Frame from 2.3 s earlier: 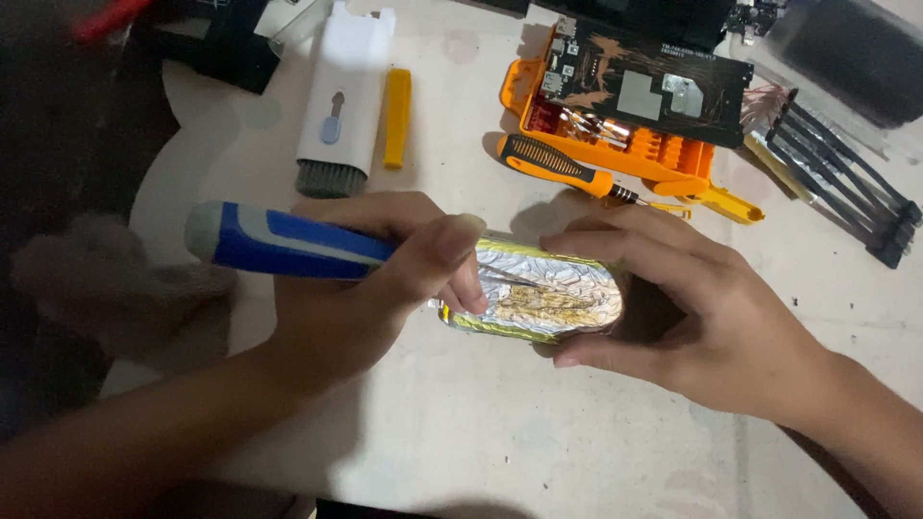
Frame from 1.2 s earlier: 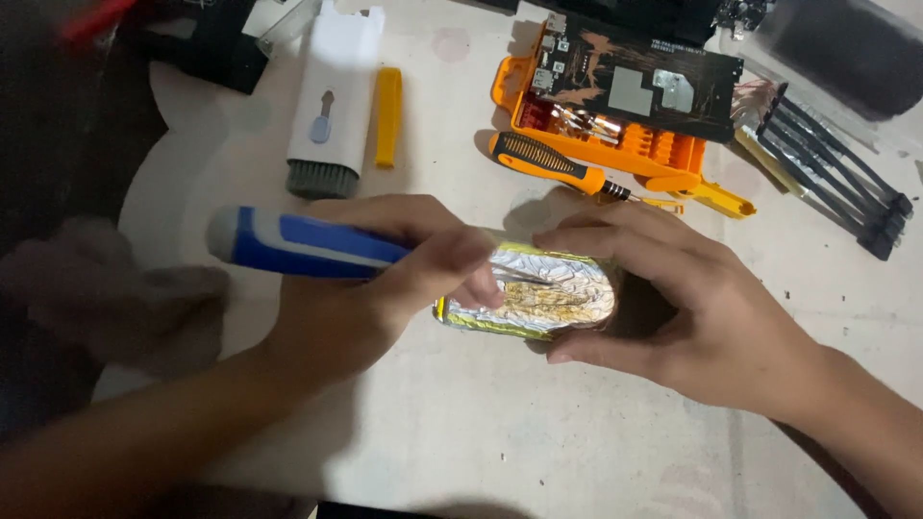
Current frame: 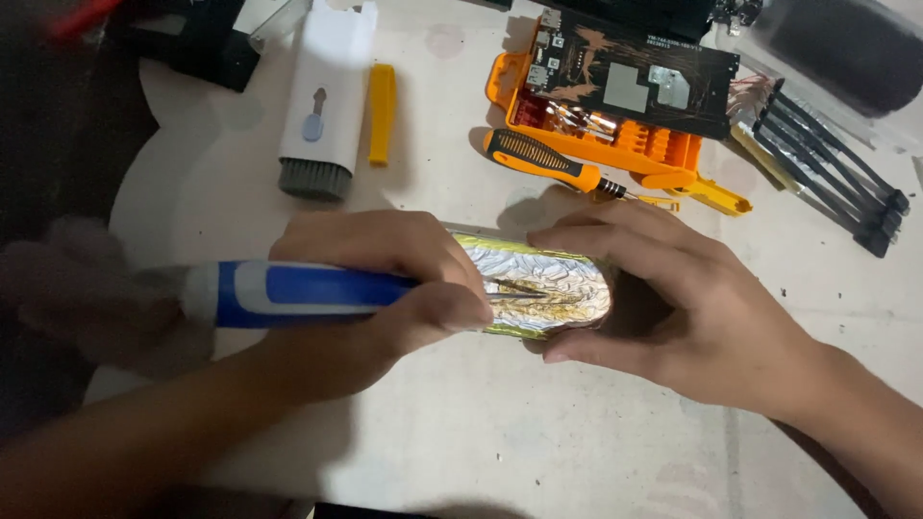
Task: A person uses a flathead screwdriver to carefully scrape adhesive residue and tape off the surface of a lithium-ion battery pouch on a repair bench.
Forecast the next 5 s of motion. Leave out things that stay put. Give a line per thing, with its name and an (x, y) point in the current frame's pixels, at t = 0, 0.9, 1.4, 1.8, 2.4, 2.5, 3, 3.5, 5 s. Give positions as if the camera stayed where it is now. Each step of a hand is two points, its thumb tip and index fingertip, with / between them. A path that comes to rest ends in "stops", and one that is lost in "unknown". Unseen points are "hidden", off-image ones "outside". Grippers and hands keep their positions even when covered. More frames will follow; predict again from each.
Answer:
blue and gray flathead screwdriver: (363, 291) (374, 265) (382, 268) (379, 254) (366, 260) (370, 263) (386, 265) (349, 264) (367, 274)
left hand: (487, 299)/(472, 312) (464, 264)/(475, 299) (480, 249)/(499, 271) (476, 231)/(482, 280) (454, 237)/(470, 279) (461, 243)/(475, 280) (489, 244)/(493, 284) (418, 246)/(452, 289) (438, 268)/(478, 291)

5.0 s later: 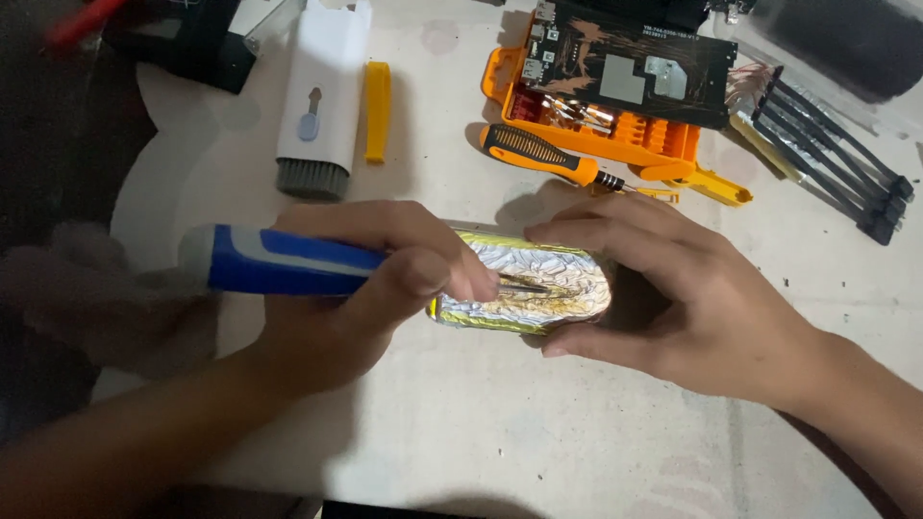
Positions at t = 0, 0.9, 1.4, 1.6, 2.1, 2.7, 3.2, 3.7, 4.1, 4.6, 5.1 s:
blue and gray flathead screwdriver: (361, 271) (372, 281) (368, 285) (374, 276) (384, 291) (381, 289) (371, 280) (379, 279) (385, 293) (376, 290) (384, 259)
left hand: (431, 264)/(474, 287) (463, 281)/(492, 296) (468, 280)/(489, 287) (467, 263)/(490, 290) (479, 309)/(491, 303) (495, 303)/(490, 308) (449, 315)/(486, 293) (482, 302)/(492, 294) (502, 331)/(497, 297) (469, 333)/(494, 300) (473, 251)/(486, 266)

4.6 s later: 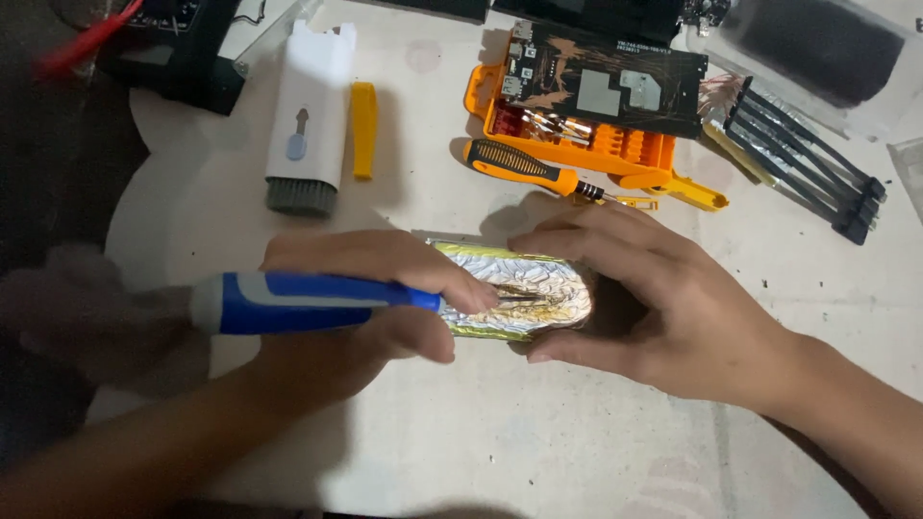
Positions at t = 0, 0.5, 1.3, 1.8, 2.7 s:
blue and gray flathead screwdriver: (363, 301) (371, 272) (370, 291) (381, 295) (381, 272)
left hand: (451, 341)/(480, 308) (456, 261)/(471, 276) (468, 292)/(480, 299) (468, 323)/(487, 305) (458, 276)/(481, 285)

